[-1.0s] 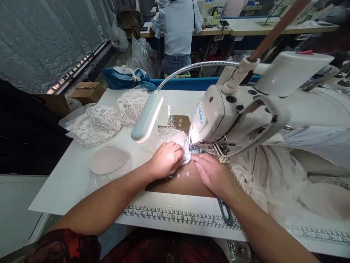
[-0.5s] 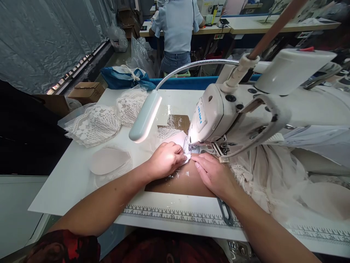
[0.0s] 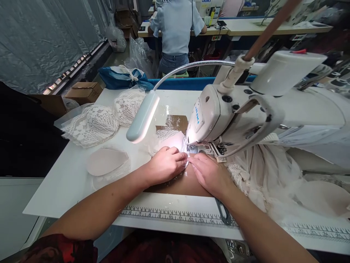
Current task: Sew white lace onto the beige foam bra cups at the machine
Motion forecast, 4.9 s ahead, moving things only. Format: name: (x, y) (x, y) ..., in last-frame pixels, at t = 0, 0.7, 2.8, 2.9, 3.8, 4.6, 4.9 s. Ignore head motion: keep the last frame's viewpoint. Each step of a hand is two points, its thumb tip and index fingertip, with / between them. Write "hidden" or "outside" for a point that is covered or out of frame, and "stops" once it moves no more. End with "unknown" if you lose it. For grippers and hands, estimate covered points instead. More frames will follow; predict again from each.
beige foam bra cup with white lace: (173, 143) (171, 140) (152, 134) stops
beige foam bra cup with white lace: (106, 161) (106, 161) hidden hidden (178, 176) (181, 173) (184, 176)
right hand: (197, 164)/(187, 159) (196, 163)/(187, 157) (196, 166)/(189, 161) (196, 166)/(189, 161) (191, 177)/(186, 178) (193, 169)/(188, 168) (193, 168)/(190, 168)

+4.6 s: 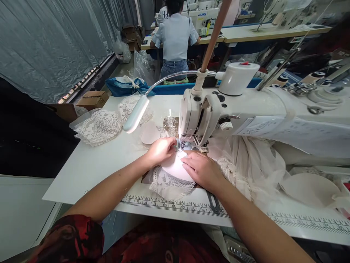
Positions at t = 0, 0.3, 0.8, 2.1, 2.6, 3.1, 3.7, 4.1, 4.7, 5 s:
beige foam bra cup with white lace: (176, 168) (178, 170) (176, 169) (167, 163) (167, 160) (167, 159) (167, 156) (168, 151) (166, 147) (166, 145)
left hand: (173, 148)/(175, 148) (180, 161)/(180, 158) (178, 163)/(180, 149) (177, 167)/(181, 156) (176, 160)/(178, 150) (177, 160)/(184, 155) (177, 156)/(183, 151) (177, 153)/(183, 148) (175, 157)/(181, 150) (176, 160)/(182, 154)
right hand: (185, 163)/(182, 163) (186, 163)/(183, 163) (185, 162)/(183, 155) (192, 160)/(182, 157) (191, 157)/(183, 151) (190, 157)/(182, 153) (190, 157)/(183, 153) (189, 156)/(182, 154) (189, 155)/(183, 150) (189, 159)/(181, 154)

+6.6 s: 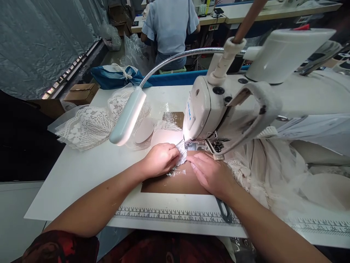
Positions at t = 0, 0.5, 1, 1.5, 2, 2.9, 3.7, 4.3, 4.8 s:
beige foam bra cup with white lace: (166, 143) (167, 143) (167, 142) (167, 143) (167, 143) (168, 142) (167, 137) (165, 144) (167, 160)
left hand: (181, 157)/(175, 161) (179, 153)/(175, 159) (182, 166)/(186, 153) (178, 168)/(184, 162) (180, 167)/(184, 163) (181, 163)/(186, 155) (180, 155)/(185, 149) (181, 164)/(176, 147) (182, 175)/(179, 169)
right hand: (196, 164)/(187, 160) (192, 169)/(185, 166) (190, 170)/(183, 164) (191, 173)/(184, 168) (192, 172)/(185, 169) (196, 169)/(188, 167) (199, 160)/(187, 153) (197, 162)/(188, 155) (199, 164)/(191, 161)

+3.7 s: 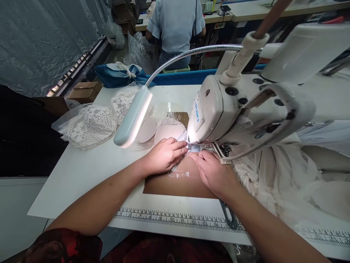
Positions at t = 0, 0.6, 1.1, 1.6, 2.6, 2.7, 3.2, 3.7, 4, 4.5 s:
beige foam bra cup with white lace: (170, 138) (168, 145) (171, 161) (171, 161) (167, 150) (167, 149) (166, 144) (165, 139) (163, 140) (153, 151)
dark metal thread snips: (229, 214) (229, 214) (229, 214) (229, 214) (229, 214) (229, 214) (229, 214) (229, 214) (229, 214) (220, 197)
left hand: (184, 157)/(189, 150) (185, 166)/(179, 148) (186, 177)/(183, 171) (183, 173)/(189, 165) (179, 162)/(188, 153) (179, 161)/(188, 152) (178, 163)/(190, 158) (177, 155)/(187, 149) (181, 158)/(185, 145) (171, 166)/(176, 168)
right hand: (203, 162)/(190, 154) (201, 164)/(192, 157) (204, 167)/(195, 163) (201, 176)/(195, 177) (200, 168)/(191, 161) (200, 168)/(190, 159) (201, 168)/(190, 162) (200, 164)/(189, 155) (199, 165)/(189, 156) (222, 201)/(211, 185)

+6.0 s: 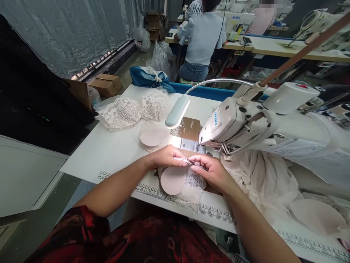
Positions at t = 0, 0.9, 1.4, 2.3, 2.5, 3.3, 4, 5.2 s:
beige foam bra cup with white lace: (152, 137) (152, 137) (152, 137) (152, 137) (152, 137) (152, 137) (169, 162) (170, 174)
beige foam bra cup with white lace: (175, 180) (173, 183) (179, 182) (183, 193) (184, 193) (189, 195) (199, 193) (201, 193)
left hand: (189, 165)/(186, 168) (190, 172)/(176, 171) (175, 169)/(183, 162) (189, 170)/(186, 175) (189, 171)/(187, 175) (189, 171)/(180, 176) (174, 149)/(172, 151) (185, 161)/(185, 162)
right hand: (192, 166)/(187, 161) (188, 166)/(186, 166) (191, 168)/(192, 170) (196, 169)/(191, 165) (195, 172)/(190, 166) (195, 167)/(193, 162) (192, 163)/(190, 155) (191, 162)/(187, 157)

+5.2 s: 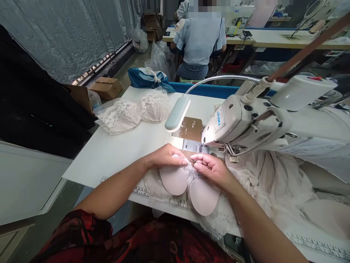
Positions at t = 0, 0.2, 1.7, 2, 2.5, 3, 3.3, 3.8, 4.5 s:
left hand: (188, 164)/(188, 164) (189, 165)/(188, 165) (184, 164)/(186, 156) (187, 165)/(183, 166) (187, 161)/(186, 163) (191, 166)/(179, 169) (191, 168)/(183, 171) (189, 161)/(190, 165) (173, 137)/(179, 145)
right hand: (194, 164)/(190, 159) (191, 166)/(188, 163) (189, 162)/(189, 165) (196, 157)/(191, 151) (192, 164)/(190, 160) (189, 163)/(187, 162) (189, 165)/(187, 163) (187, 165)/(187, 159) (189, 166)/(190, 167)

